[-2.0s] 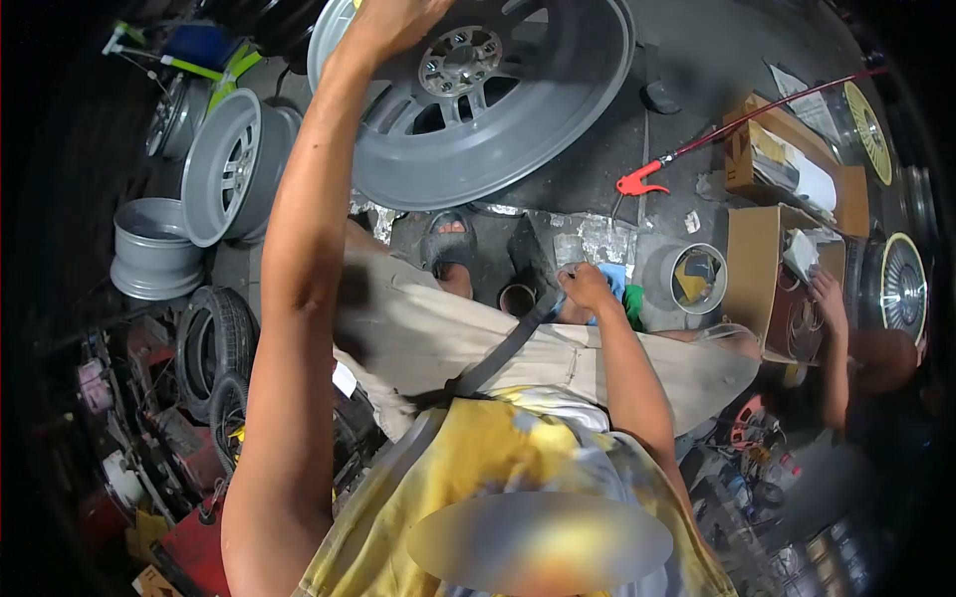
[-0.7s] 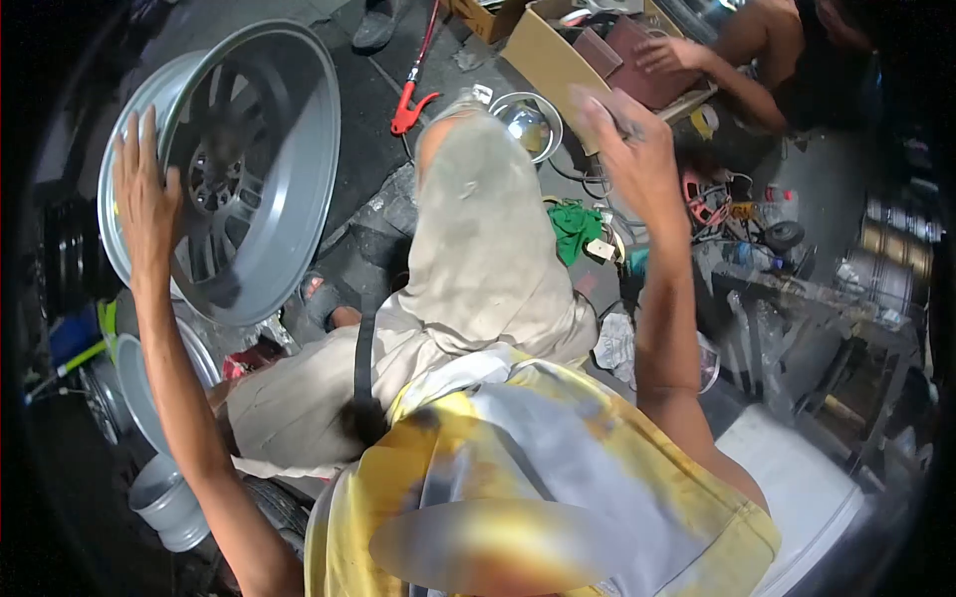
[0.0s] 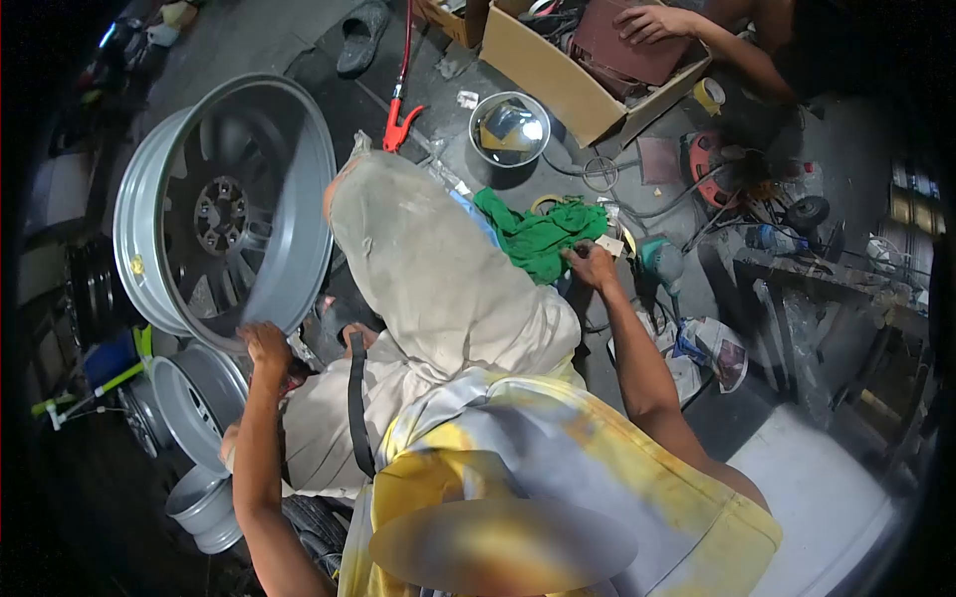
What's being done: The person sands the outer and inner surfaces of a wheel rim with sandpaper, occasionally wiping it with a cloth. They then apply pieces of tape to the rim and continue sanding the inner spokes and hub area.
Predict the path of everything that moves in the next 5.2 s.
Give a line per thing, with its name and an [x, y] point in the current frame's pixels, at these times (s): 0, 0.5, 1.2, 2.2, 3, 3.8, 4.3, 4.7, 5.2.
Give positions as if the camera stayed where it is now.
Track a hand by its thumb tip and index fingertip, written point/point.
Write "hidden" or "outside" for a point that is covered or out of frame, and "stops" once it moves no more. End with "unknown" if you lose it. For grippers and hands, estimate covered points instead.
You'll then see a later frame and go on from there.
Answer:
green cloth: [541, 236] [532, 237] [564, 247] hidden hidden hidden hidden hidden hidden
left hand: [282, 346]/[270, 331] [312, 346]/[296, 325] [319, 334]/[305, 326] [290, 411]/[289, 389] [300, 429]/[294, 427] [301, 411]/[300, 412] [325, 402]/[326, 402] [305, 405]/[312, 404] [287, 416]/[292, 411]
right hand: [565, 253]/[577, 249] [523, 278]/[536, 260] [601, 231]/[614, 226] [516, 230]/[510, 210] [496, 55]/[485, 43] [522, 37]/[508, 28] [527, 33]/[511, 24] [560, 39]/[540, 32] [598, 37]/[572, 32]

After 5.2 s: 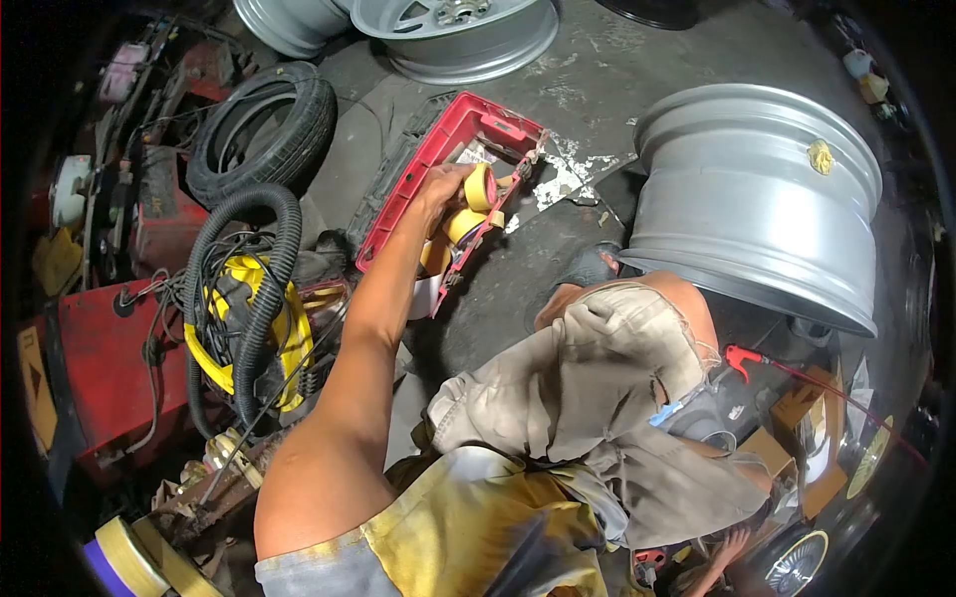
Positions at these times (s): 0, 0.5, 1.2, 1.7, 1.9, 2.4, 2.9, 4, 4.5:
green cloth: hidden hidden hidden hidden [641, 531] [641, 531] [641, 531] [597, 490] [615, 501]
yellow masking tape roll: [480, 188] [502, 161] [502, 161] hidden hidden hidden hidden hidden hidden
left hand: [472, 166]/[475, 171] [473, 226]/[462, 214] [456, 224]/[444, 221] [749, 177]/[732, 178] [763, 453]/[763, 428] [601, 244]/[626, 226] [620, 287]/[635, 259] [679, 329]/[691, 299] [713, 411]/[722, 388]
right hand: [748, 527]/[756, 511] [745, 523]/[751, 508] [701, 512]/[711, 502] [619, 456]/[628, 449] [628, 437]/[637, 431] [658, 389]/[666, 387] [648, 407]/[656, 403] [554, 455]/[561, 451] [594, 487]/[576, 487]

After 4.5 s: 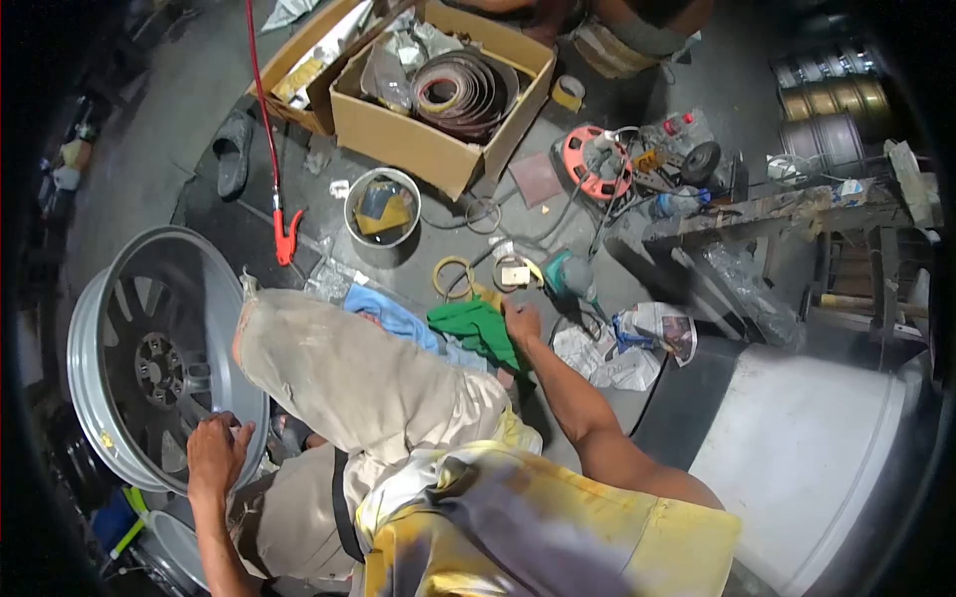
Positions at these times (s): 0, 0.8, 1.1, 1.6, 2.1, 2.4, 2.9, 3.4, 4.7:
grey and yellow sandpaper piece: [494, 301] [490, 253] [440, 257] [394, 271] [365, 295] [379, 248] [359, 274] [357, 285] [439, 302]
left hand: [248, 428]/[231, 433] [158, 350]/[150, 348] [279, 332]/[256, 309] [342, 286]/[351, 266] [318, 294]/[351, 263] [329, 311]/[332, 288] [316, 294]/[322, 293] [308, 309]/[319, 305] [103, 421]/[80, 396]
right hand: [503, 299]/[517, 311] [473, 261]/[483, 253] [442, 274]/[436, 260] [427, 287]/[402, 278] [377, 323]/[371, 298] [387, 279]/[395, 278] [366, 304]/[371, 284] [387, 284]/[344, 270] [429, 303]/[430, 297]

